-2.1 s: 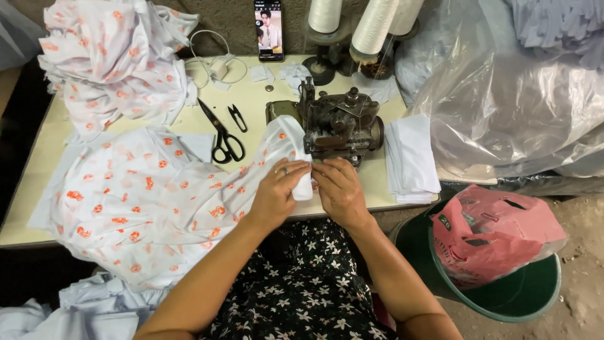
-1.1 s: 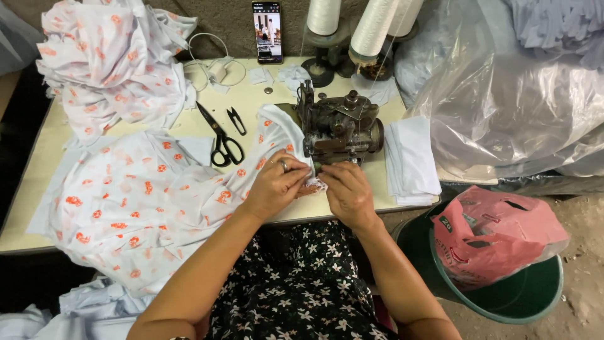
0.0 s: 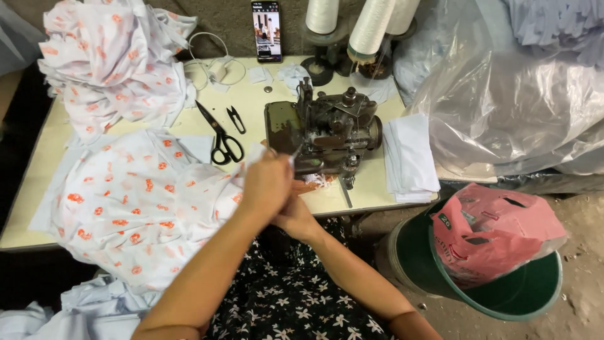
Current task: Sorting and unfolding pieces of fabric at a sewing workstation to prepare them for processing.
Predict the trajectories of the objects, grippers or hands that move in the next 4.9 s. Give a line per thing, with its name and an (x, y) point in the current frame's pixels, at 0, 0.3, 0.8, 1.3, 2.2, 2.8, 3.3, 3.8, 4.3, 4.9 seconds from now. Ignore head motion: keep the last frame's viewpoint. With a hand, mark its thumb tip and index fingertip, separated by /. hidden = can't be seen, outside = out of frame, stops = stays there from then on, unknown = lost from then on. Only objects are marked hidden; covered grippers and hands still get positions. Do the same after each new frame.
white fabric piece with orange print: (222, 189) (236, 192) (265, 194) (261, 253) (262, 212) (234, 202) (241, 202) stops
plain white fabric strip: (411, 155) (411, 155) (411, 155) (411, 155) (411, 155) (411, 155) (411, 155) (411, 149) (423, 153) (292, 182)
left hand: (291, 170)/(286, 168) (333, 168)/(329, 159) (157, 174)/(141, 159) (246, 212)/(250, 219) (285, 150)/(285, 147) (323, 179)/(310, 150) (382, 190)/(383, 182) (413, 172)/(402, 163) (420, 192)/(417, 149) (292, 149)/(288, 147)
right hand: (260, 218)/(262, 194) (263, 216)/(264, 200) (319, 178)/(316, 172) (267, 260)/(265, 222) (285, 254)/(276, 243) (323, 230)/(319, 225) (411, 177)/(412, 177) (419, 174)/(420, 173) (443, 159)/(441, 149) (309, 203)/(312, 195)

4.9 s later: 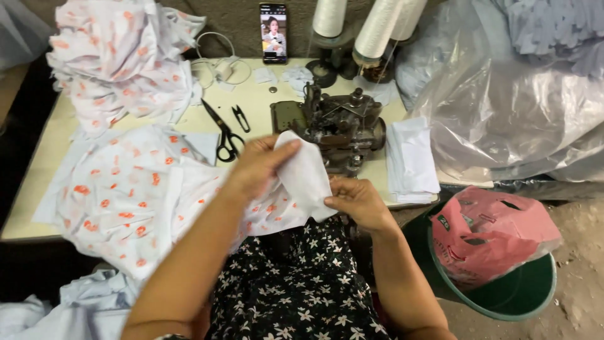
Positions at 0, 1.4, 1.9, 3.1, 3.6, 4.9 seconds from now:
white fabric piece with orange print: (247, 210) (247, 210) (247, 210) (237, 197) (237, 193) (241, 181)
plain white fabric strip: (304, 178) (307, 190) (310, 190) (310, 218) (308, 182) (304, 148)
left hand: (304, 146)/(300, 145) (293, 147)/(292, 139) (300, 143)/(301, 138) (326, 177)/(316, 153) (302, 176)/(316, 166) (310, 171)/(315, 162)
right hand: (318, 200)/(322, 192) (320, 236)/(321, 232) (324, 237)/(322, 232) (314, 244)/(313, 240) (318, 195)/(314, 188) (324, 171)/(316, 171)

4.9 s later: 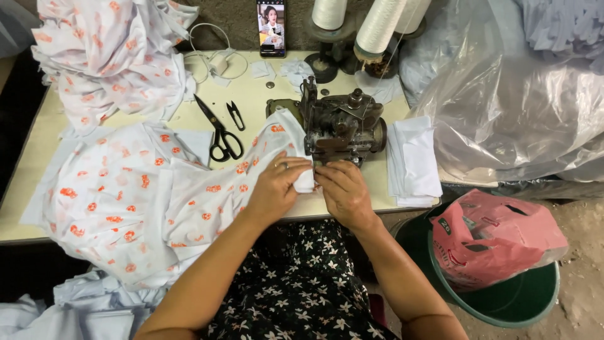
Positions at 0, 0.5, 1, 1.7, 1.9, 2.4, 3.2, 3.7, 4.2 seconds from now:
white fabric piece with orange print: (234, 187) (238, 181) (238, 174) (217, 188) (204, 195) (249, 204) (98, 81) (76, 82) (76, 82)
plain white fabric strip: (300, 154) (297, 141) (295, 134) (290, 132) (275, 144) (342, 180) hidden hidden hidden
white fabric piece with orange print: hidden hidden hidden hidden hidden hidden (163, 215) (153, 217) (205, 255)
left hand: (307, 177)/(313, 167) (305, 182)/(312, 173) (309, 173)/(311, 170) (293, 131)/(287, 113) (273, 139)/(266, 126) (335, 207)/(340, 177) (122, 93)/(65, 70) (175, 240)/(170, 230) (184, 301)/(186, 300)
right hand: (322, 178)/(313, 178) (320, 179)/(315, 181) (333, 178)/(321, 178) (303, 207)/(301, 199) (271, 223)/(275, 194) (270, 235)/(278, 229) (259, 230)/(255, 216) (234, 226)/(231, 220) (259, 229)/(258, 223)

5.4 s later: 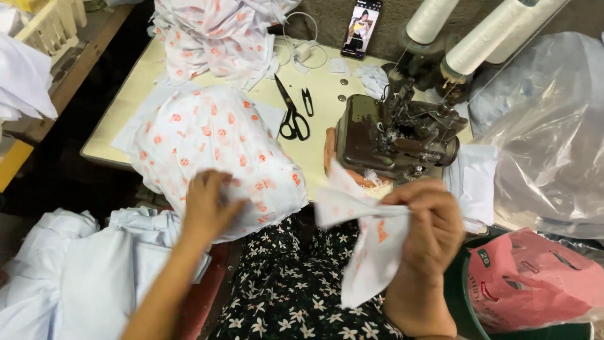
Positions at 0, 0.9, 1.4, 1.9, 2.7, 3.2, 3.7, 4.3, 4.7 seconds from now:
white fabric piece with orange print: (370, 236) (295, 236) (308, 240) (353, 246) (321, 265) (361, 199) (351, 181) (311, 138) (314, 195)
white fabric piece with orange print: (215, 156) (212, 163) (235, 177) (259, 171) (227, 173) stops
left hand: (244, 200)/(230, 178) (270, 211)/(267, 213) (223, 124)/(224, 117) (256, 96)/(258, 84) (163, 160)/(172, 154) (362, 199)/(365, 161) (306, 181)/(298, 171) (246, 82)/(253, 82) (339, 138)/(318, 104)
right hand: (419, 207)/(410, 208) (266, 180)/(260, 194) (280, 217)/(277, 202) (343, 220)/(346, 211) (332, 259)/(307, 240) (386, 151)/(397, 132) (438, 110)/(439, 117) (415, 116)/(420, 113) (317, 158)/(323, 155)

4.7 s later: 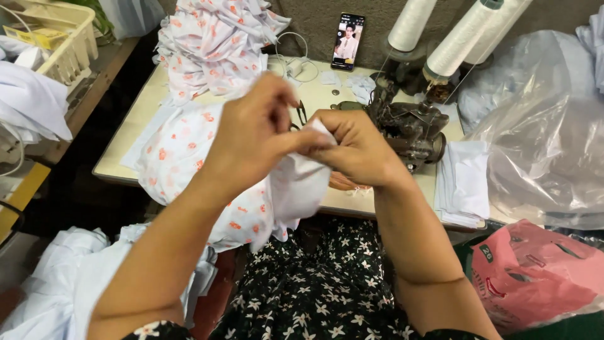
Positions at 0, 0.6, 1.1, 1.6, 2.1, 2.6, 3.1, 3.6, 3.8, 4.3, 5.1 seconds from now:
white fabric piece with orange print: (297, 184) (338, 211) (310, 209) (319, 213) (248, 188) (249, 179) (246, 172) (263, 175) (262, 174) (266, 186) (291, 191)
left hand: (319, 134)/(297, 105) (266, 216)/(271, 197) (273, 190)/(283, 187) (239, 230)/(248, 212) (237, 105)/(228, 100) (251, 123)/(251, 116) (245, 115)/(247, 110) (286, 118)/(288, 110) (267, 101)/(263, 94) (213, 109)/(204, 100) (261, 132)/(255, 127)
right hand: (301, 154)/(307, 151) (342, 167)/(340, 166) (310, 175)/(300, 177) (368, 171)/(366, 164) (308, 230)/(306, 212) (304, 198)/(310, 182) (274, 178)/(281, 155) (288, 198)/(288, 195) (303, 209)/(300, 201) (348, 217)/(347, 211) (350, 211)/(347, 189)

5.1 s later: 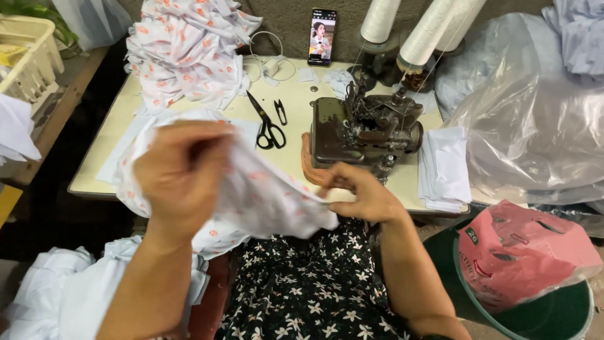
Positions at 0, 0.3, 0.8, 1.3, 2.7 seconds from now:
white fabric piece with orange print: (264, 194) (271, 184) (266, 163) (268, 166) (298, 191)
left hand: (223, 137)/(215, 133) (306, 116)/(303, 113) (265, 75)/(255, 75) (258, 76)/(245, 68) (366, 169)/(355, 145)
right hand: (328, 208)/(324, 187) (282, 204)/(282, 183) (301, 198)/(312, 176) (311, 189)/(316, 184) (341, 216)/(333, 209)

